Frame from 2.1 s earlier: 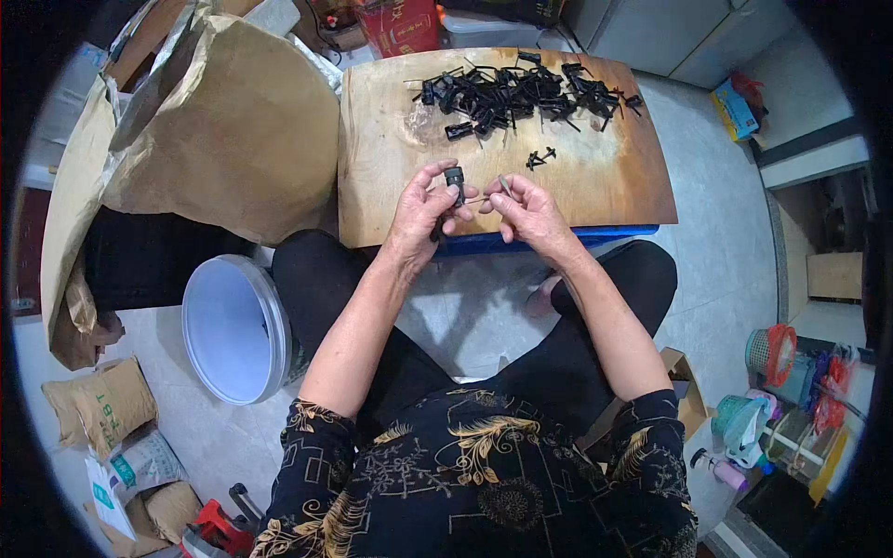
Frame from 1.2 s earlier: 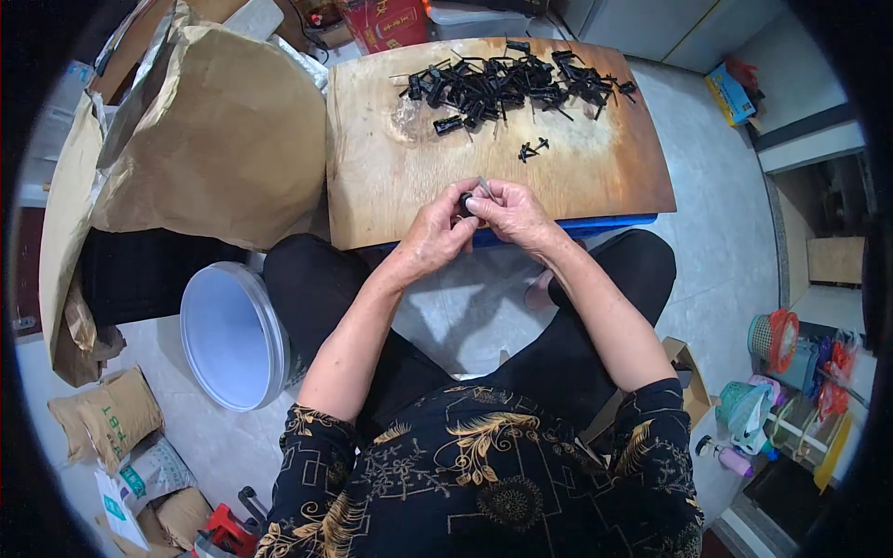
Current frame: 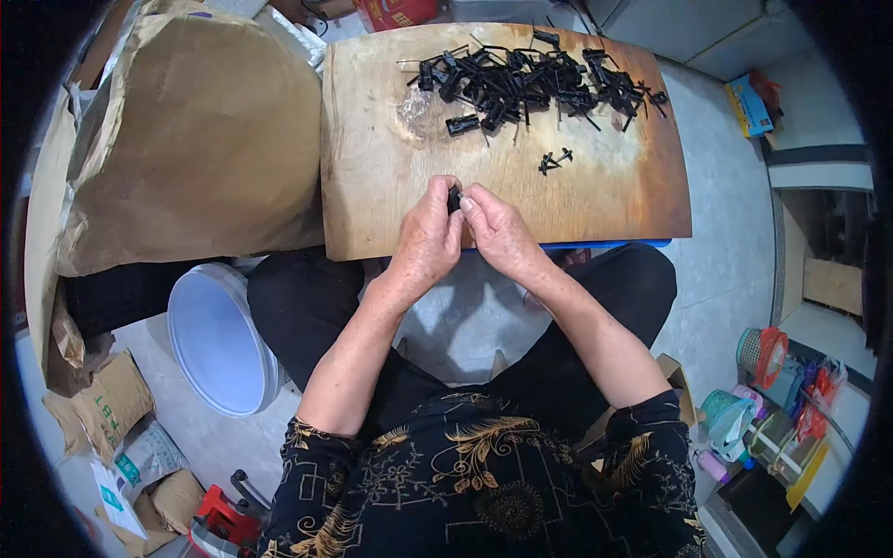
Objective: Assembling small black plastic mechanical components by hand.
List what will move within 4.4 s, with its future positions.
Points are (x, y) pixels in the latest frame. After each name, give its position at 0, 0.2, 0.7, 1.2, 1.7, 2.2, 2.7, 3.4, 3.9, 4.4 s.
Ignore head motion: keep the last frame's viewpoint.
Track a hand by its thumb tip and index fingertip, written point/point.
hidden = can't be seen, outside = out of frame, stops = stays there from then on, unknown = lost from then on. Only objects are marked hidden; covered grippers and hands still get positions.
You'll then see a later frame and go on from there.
small metal blade: (460, 197) (432, 187) (464, 176) (501, 163) (505, 202) (483, 217) (477, 206) (511, 199) (517, 204) (501, 192)
black plastic part: (453, 199) (406, 197) (204, 345) hidden hidden hidden hidden hidden hidden hidden
black plastic part: (462, 124) (462, 124) (440, 116) (477, 204) (483, 212) (472, 219) (468, 209) (456, 202) (490, 243) (483, 198)
left hand: (458, 214)/(452, 187) (413, 208)/(408, 181) (190, 346)/(173, 330) (487, 245)/(479, 166) (501, 229)/(502, 198) (489, 231)/(480, 215) (473, 219)/(469, 196) (456, 199)/(464, 165) (491, 239)/(512, 206) (484, 212)/(491, 180)
right hand: (465, 201)/(463, 207) (439, 193)/(439, 201) (435, 125)/(449, 114) (483, 178)/(482, 185) (516, 204)/(498, 213) (488, 224)/(489, 238) (479, 213)/(480, 222) (497, 209)/(489, 205) (499, 218)/(485, 219) (509, 200)/(487, 200)

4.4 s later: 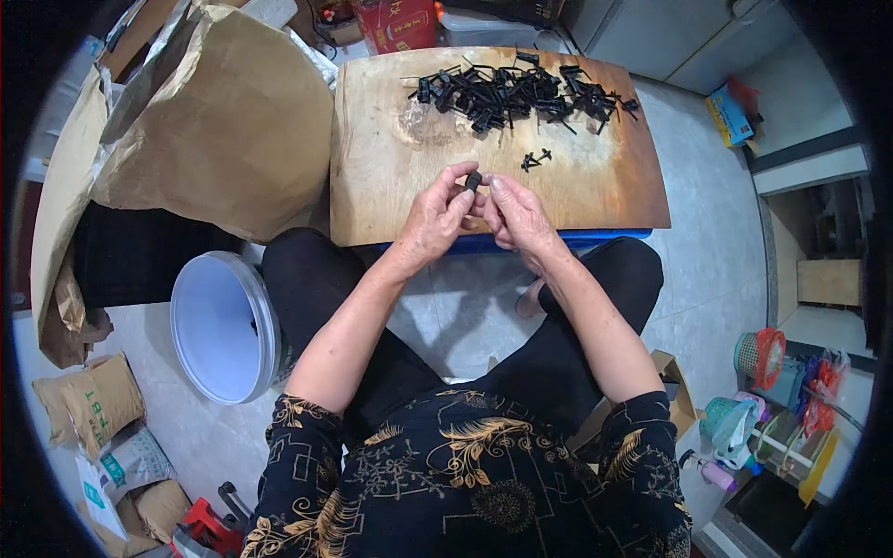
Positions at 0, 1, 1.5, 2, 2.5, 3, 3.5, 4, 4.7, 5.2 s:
small metal blade: (487, 179) (478, 184) (469, 170) hidden hidden hidden hidden (492, 185) (483, 187) (477, 174)
black plastic part: (472, 183) (476, 179) (460, 161) (445, 182) hidden hidden hidden hidden hidden hidden
black plastic part: hidden hidden hidden (481, 127) (489, 103) (491, 183) (488, 206) (477, 189) (475, 189) (470, 178)
left hand: (472, 196)/(479, 171) (470, 192)/(475, 168) (462, 174)/(462, 148) (443, 148)/(446, 152) (444, 168)/(444, 160) (492, 220)/(483, 153) (502, 240)/(506, 188) (494, 203)/(492, 176) (486, 203)/(479, 182) (477, 190)/(472, 164)
right hand: (494, 183)/(476, 188) (481, 182)/(469, 187) (473, 163)/(465, 162) (494, 132)/(489, 125) (487, 116)/(487, 103) (489, 190)/(494, 191) (492, 209)/(490, 215) (502, 179)/(493, 190) (487, 190)/(479, 204) (482, 179)/(478, 189)

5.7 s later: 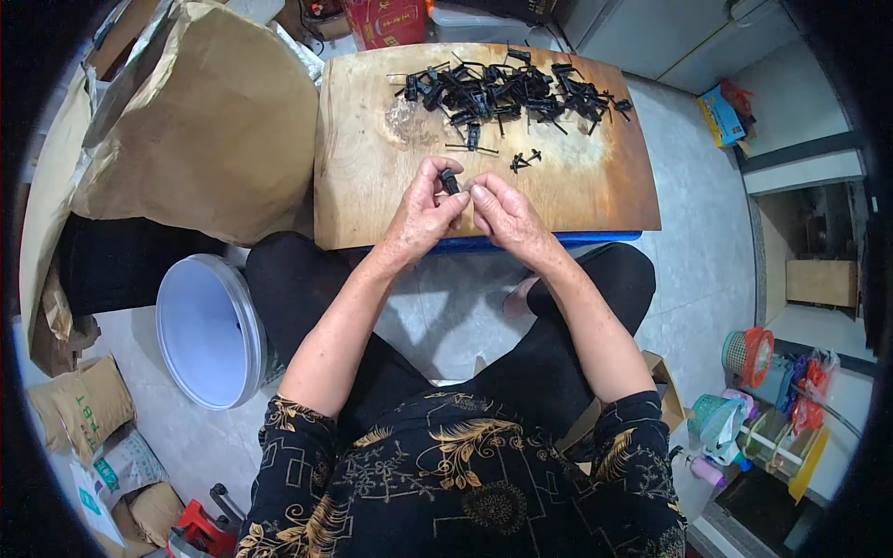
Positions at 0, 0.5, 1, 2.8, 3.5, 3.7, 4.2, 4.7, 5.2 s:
small metal blade: (466, 186) (464, 194) (458, 188) (466, 187) (462, 174) (456, 174) (423, 171) hidden hidden
black plastic part: (449, 181) (456, 193) (449, 189) (462, 181) (459, 168) (456, 170) (401, 168) (194, 321) hidden
black plastic part: (473, 135) (473, 135) (473, 135) (473, 135) (473, 135) (473, 135) (473, 135) (473, 134) (425, 202)
left hand: (469, 194)/(460, 171) (469, 208)/(463, 191) (459, 198)/(452, 181) (460, 195)/(464, 170) (456, 188)/(460, 161) (453, 189)/(458, 162) (398, 182)/(404, 155) (191, 324)/(178, 309) (442, 227)/(423, 178)
right hand: (476, 188)/(464, 192) (470, 199)/(467, 213) (463, 193)/(462, 200) (471, 188)/(455, 183) (466, 178)/(451, 175) (461, 175)/(448, 176) (439, 172)/(427, 169) (483, 148)/(488, 144) (444, 223)/(440, 219)

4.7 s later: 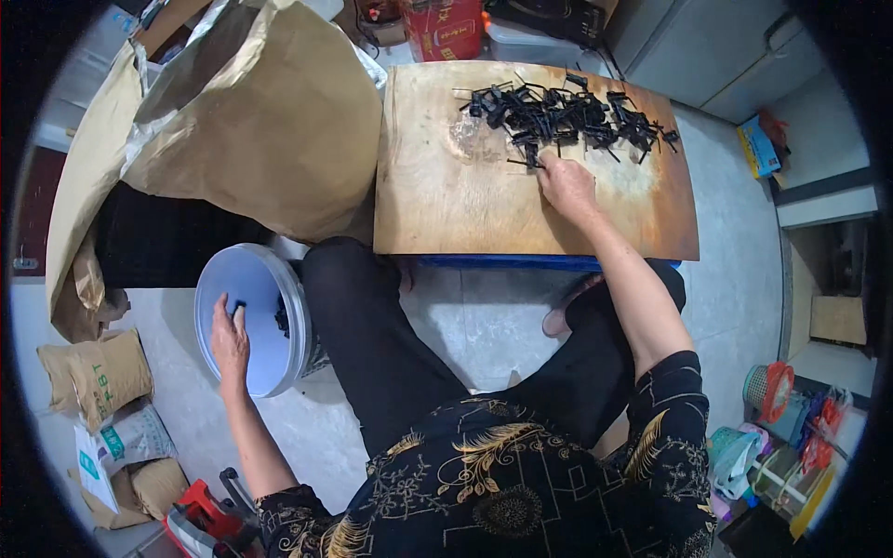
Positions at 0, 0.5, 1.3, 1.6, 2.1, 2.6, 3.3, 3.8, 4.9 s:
small metal blade: hidden hidden hidden hidden hidden (506, 229) (538, 217) (544, 228) (520, 228)
black plastic part: (532, 155) (491, 217) (501, 219) (497, 220) (502, 229) (499, 230) (493, 213) (520, 252) (519, 223)
left hand: (234, 310)/(222, 294) (506, 243)/(488, 194) (518, 240)/(506, 200) (514, 237)/(502, 202) (516, 241)/(512, 223) (504, 241)/(502, 222) (499, 215)/(498, 189) (520, 254)/(537, 226) (515, 236)/(522, 213)
right hand: (541, 169)/(545, 165) (505, 239)/(502, 234) (519, 247)/(511, 224) (519, 245)/(510, 226) (520, 235)/(513, 236) (512, 234)/(511, 239) (528, 225)/(521, 225) (532, 241)/(517, 238) (525, 229)/(512, 229)

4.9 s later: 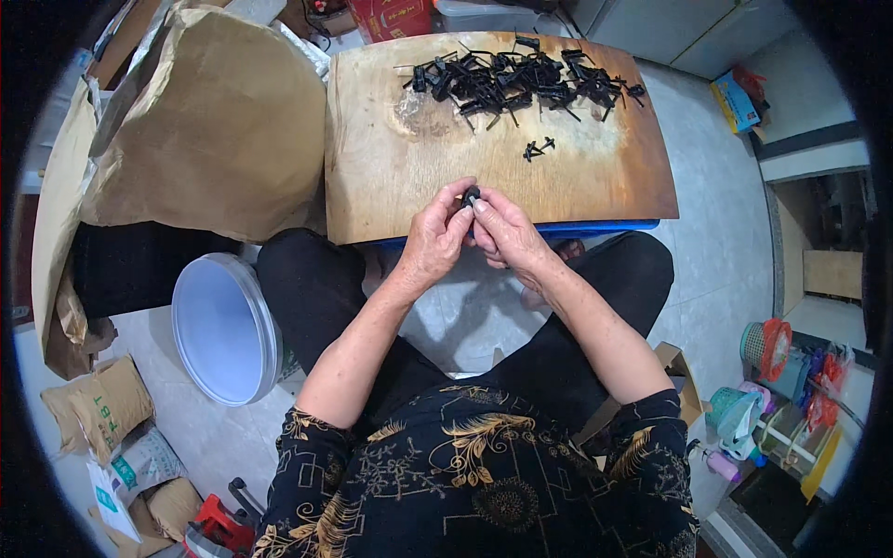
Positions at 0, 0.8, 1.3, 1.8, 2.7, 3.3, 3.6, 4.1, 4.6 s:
small metal blade: (473, 201) (457, 195) hidden hidden hidden (464, 208) (472, 201) (486, 189) (493, 198)
black plastic part: (470, 195) (456, 192) (441, 175) (436, 232) hidden hidden hidden (429, 231) (441, 259)
black plastic part: (472, 107) (472, 107) (473, 112) (446, 175) (458, 204) (453, 209) (449, 204) (437, 193) (474, 224)
left hand: (469, 210)/(474, 184) (452, 200)/(455, 174) (443, 175)/(448, 162) (444, 187)/(444, 171) (477, 216)/(465, 195) (470, 220)/(457, 201) (461, 214)/(449, 194) (442, 192)/(444, 165) (469, 225)/(489, 203)
right hand: (478, 201)/(465, 203) (460, 191)/(449, 192) (481, 127)/(491, 128) (483, 189)/(486, 191) (480, 209)/(475, 215) (468, 212)/(470, 219) (463, 207)/(463, 211) (474, 199)/(469, 201) (477, 214)/(460, 198)

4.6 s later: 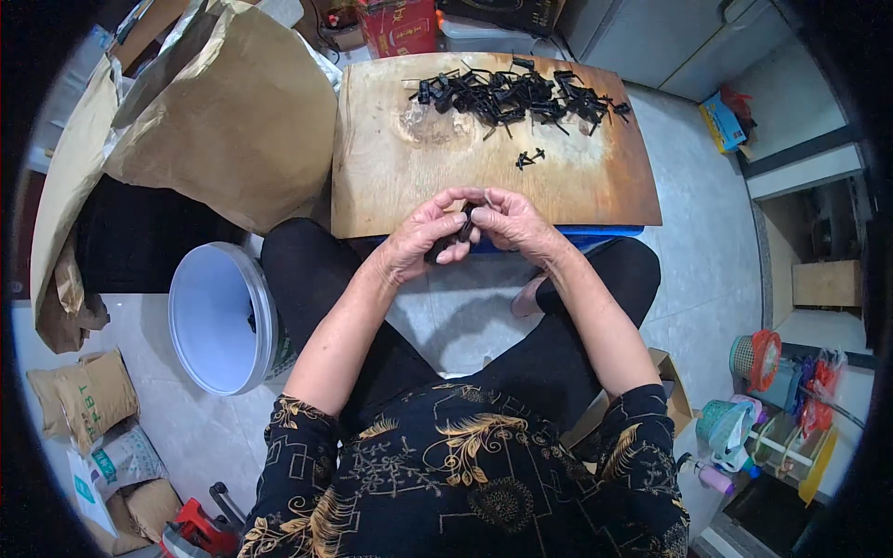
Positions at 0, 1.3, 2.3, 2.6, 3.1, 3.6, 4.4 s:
small metal blade: (486, 197) (462, 192) hidden hidden hidden hidden (455, 198)
black plastic part: (467, 218) (459, 185) hidden hidden hidden hidden hidden
black plastic part: hidden hidden (492, 119) (456, 148) (439, 181) (447, 198) (447, 200)
black plastic part: hidden hidden (490, 142) (479, 183) (484, 177) stops
left hand: (463, 218)/(481, 200) (456, 202)/(459, 179) (202, 288)/(185, 273) (415, 202)/(405, 173) (438, 187)/(444, 166) (465, 211)/(454, 189) (453, 211)/(445, 189)
right hand: (470, 210)/(455, 198) (465, 192)/(454, 192) (506, 132)/(513, 132) (483, 169)/(484, 172) (473, 206)/(471, 204) (464, 202)/(458, 207) (457, 201)/(456, 208)

